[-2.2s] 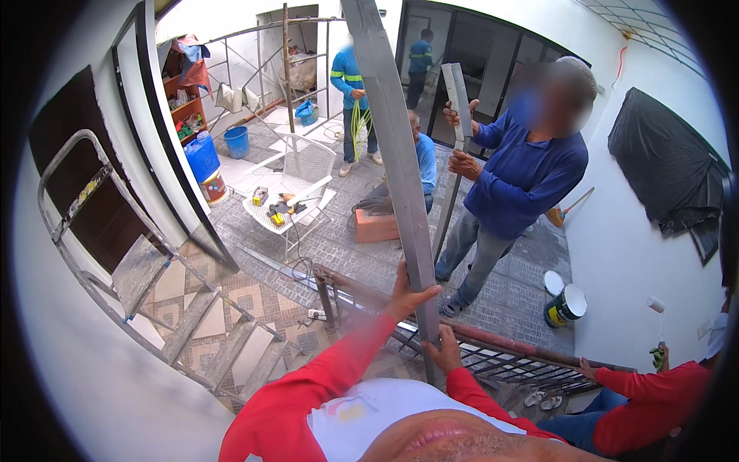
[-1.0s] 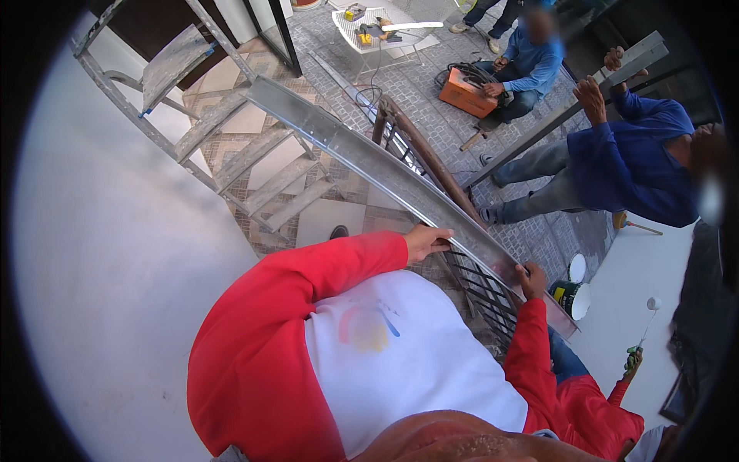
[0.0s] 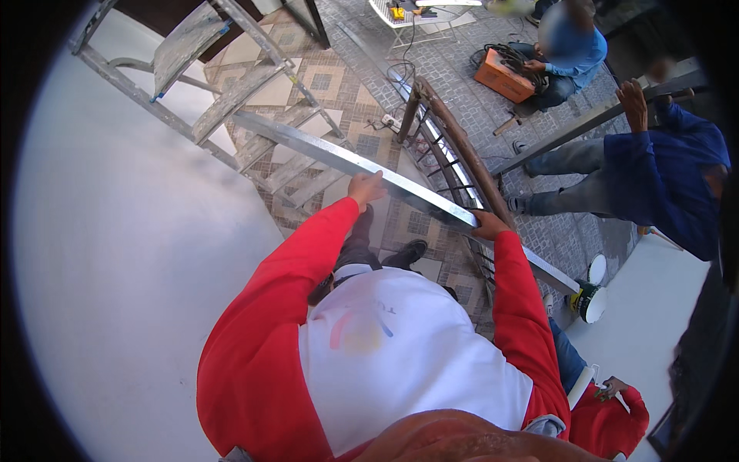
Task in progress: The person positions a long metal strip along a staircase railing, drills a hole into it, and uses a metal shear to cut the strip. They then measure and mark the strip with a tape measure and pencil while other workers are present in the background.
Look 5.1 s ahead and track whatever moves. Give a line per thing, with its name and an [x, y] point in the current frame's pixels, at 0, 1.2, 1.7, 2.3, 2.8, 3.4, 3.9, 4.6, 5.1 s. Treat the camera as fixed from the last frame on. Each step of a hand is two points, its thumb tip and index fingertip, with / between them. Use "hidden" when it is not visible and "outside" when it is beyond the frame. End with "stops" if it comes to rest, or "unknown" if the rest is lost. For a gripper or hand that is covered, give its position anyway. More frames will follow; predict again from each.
long silver metal strip: [410, 192] [453, 206] [426, 195] stops
tape measure with green blade: hidden hidden [410, 214] [437, 225] [460, 223] [451, 212] [445, 208] [438, 203] [385, 172]
left hand: [379, 173]/[375, 179] [426, 222]/[436, 211] [408, 235]/[440, 203] [303, 154]/[302, 154] [348, 166]/[342, 165] [364, 164]/[359, 164] [368, 165]/[364, 164] [361, 164]/[359, 159] [278, 124]/[278, 122]
right hand: [471, 235]/[468, 213] [445, 260]/[443, 260] [414, 218]/[418, 222] [551, 289]/[546, 286] [499, 242]/[491, 241] [496, 236]/[489, 235] [496, 237]/[490, 234] [494, 236]/[488, 237] [498, 233]/[497, 241]

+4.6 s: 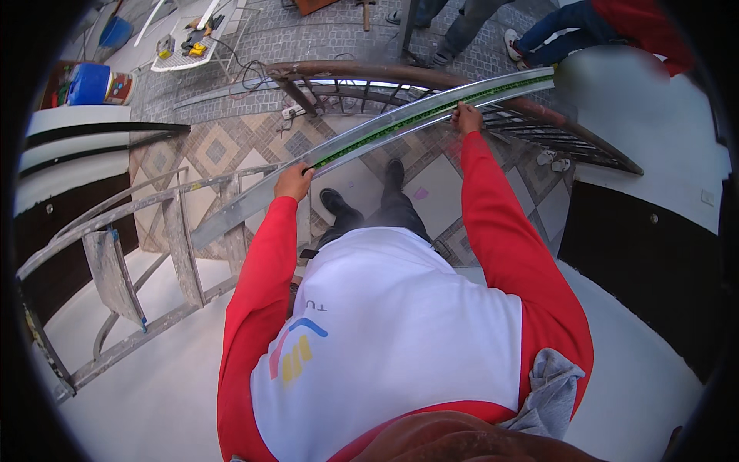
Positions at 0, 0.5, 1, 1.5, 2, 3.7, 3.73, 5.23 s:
tape measure with green blade: [393, 127] [332, 155] [370, 139] [364, 146] [355, 148] [354, 148] [354, 148] [349, 154]
left hand: [310, 171]/[305, 169] [228, 221]/[226, 220] [233, 217]/[232, 216] [268, 189]/[266, 190] [243, 195]/[241, 197] [249, 189]/[244, 193] [250, 189]/[245, 193] [250, 196]/[247, 196]
right hand: [458, 101]/[455, 107] [459, 98]/[464, 103] [332, 157]/[309, 142] [411, 136]/[387, 107] [423, 129]/[405, 109] [278, 171]/[271, 165] [280, 169]/[276, 164] [267, 177]/[270, 174]

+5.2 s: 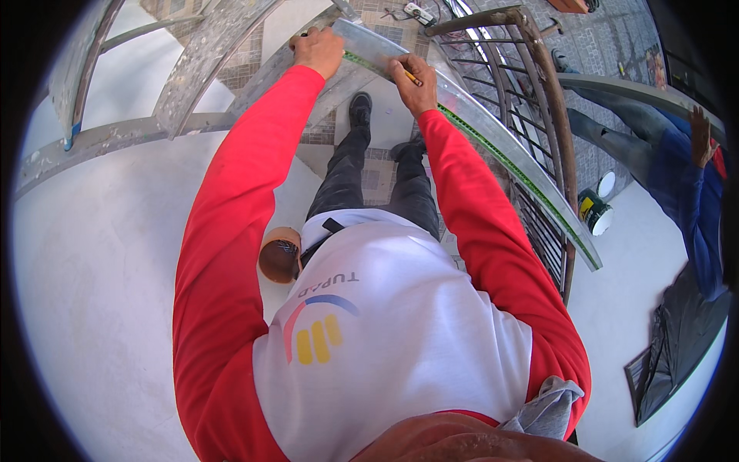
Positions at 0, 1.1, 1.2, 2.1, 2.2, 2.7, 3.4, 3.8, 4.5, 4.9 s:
tape measure with green blade: [471, 133] [470, 131] [471, 131] [373, 104] [375, 105] [376, 107] [377, 106] [378, 106] [373, 119] [372, 162]
yellow pencil: [411, 76] [409, 70] [411, 70] [411, 78] [408, 78] [408, 80] [415, 67] [414, 72] [434, 155] [406, 180]
left hand: [339, 51]/[332, 46] [338, 50]/[330, 45] [338, 49]/[331, 44] [329, 79]/[322, 78] [329, 79]/[324, 77] [329, 79]/[324, 78] [330, 79]/[326, 77] [330, 79]/[327, 76] [323, 96]/[316, 92] [326, 151]/[319, 144]
right hand: [394, 63]/[393, 62] [396, 58]/[397, 56] [398, 58]/[399, 55] [393, 66]/[392, 65] [390, 69]/[389, 69] [388, 70]/[387, 76] [403, 54]/[404, 53] [396, 62]/[396, 58] [417, 148]/[412, 154] [419, 168]/[402, 168]

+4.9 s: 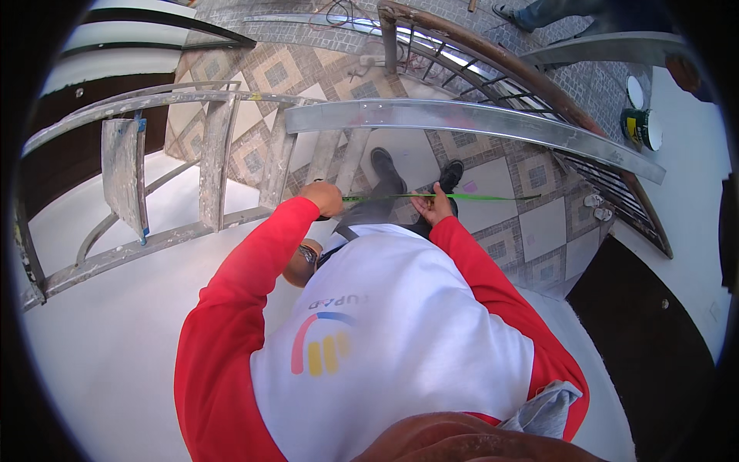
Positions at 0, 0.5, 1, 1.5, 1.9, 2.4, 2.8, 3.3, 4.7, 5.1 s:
tape measure with green blade: [387, 196] [414, 215] [437, 232] [443, 218] [439, 219] [457, 216] [473, 223] [477, 245] [456, 271] [471, 280]
yellow pencil: [432, 199] [482, 214] [511, 239] [509, 244] [505, 255] [518, 240] [496, 220] [490, 248] [473, 254] [482, 271]
left hand: [335, 203]/[332, 201] [336, 235]/[335, 213] [324, 246]/[328, 222] [353, 209]/[360, 188] [361, 203]/[362, 190] [374, 208]/[388, 191] [467, 233]/[487, 210] [484, 251]/[483, 236] [460, 260]/[461, 259] [477, 268]/[480, 263]
right hand: [435, 182]/[424, 190] [492, 211]/[490, 209] [518, 235]/[519, 234] [521, 246]/[518, 244] [514, 254]/[514, 251] [523, 237]/[519, 234] [488, 225]/[482, 222] [483, 255]/[471, 241] [472, 263]/[458, 257] [481, 270]/[465, 268]

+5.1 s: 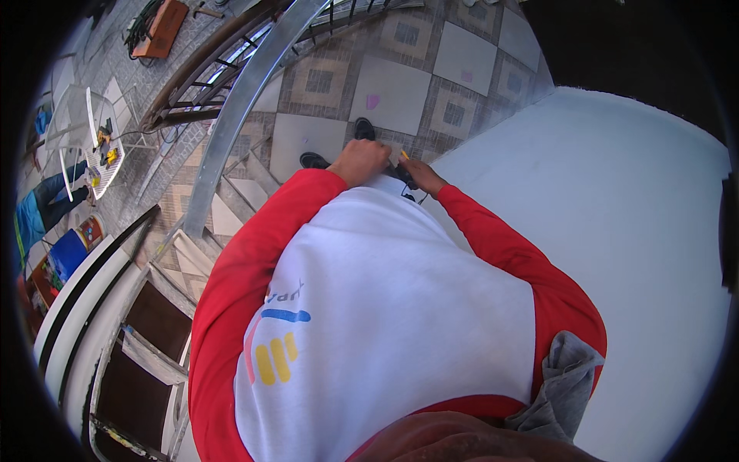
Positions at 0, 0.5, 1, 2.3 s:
tape measure with green blade: [400, 172] [402, 156] [405, 165] hidden
yellow pencil: [404, 155] [400, 130] [406, 154] hidden
left hand: [383, 161]/[384, 155] [387, 147]/[387, 145] [386, 157]/[385, 154] [224, 28]/[240, 30]
right hand: [395, 157]/[394, 168] [405, 139]/[394, 138] [405, 152]/[409, 175] unknown

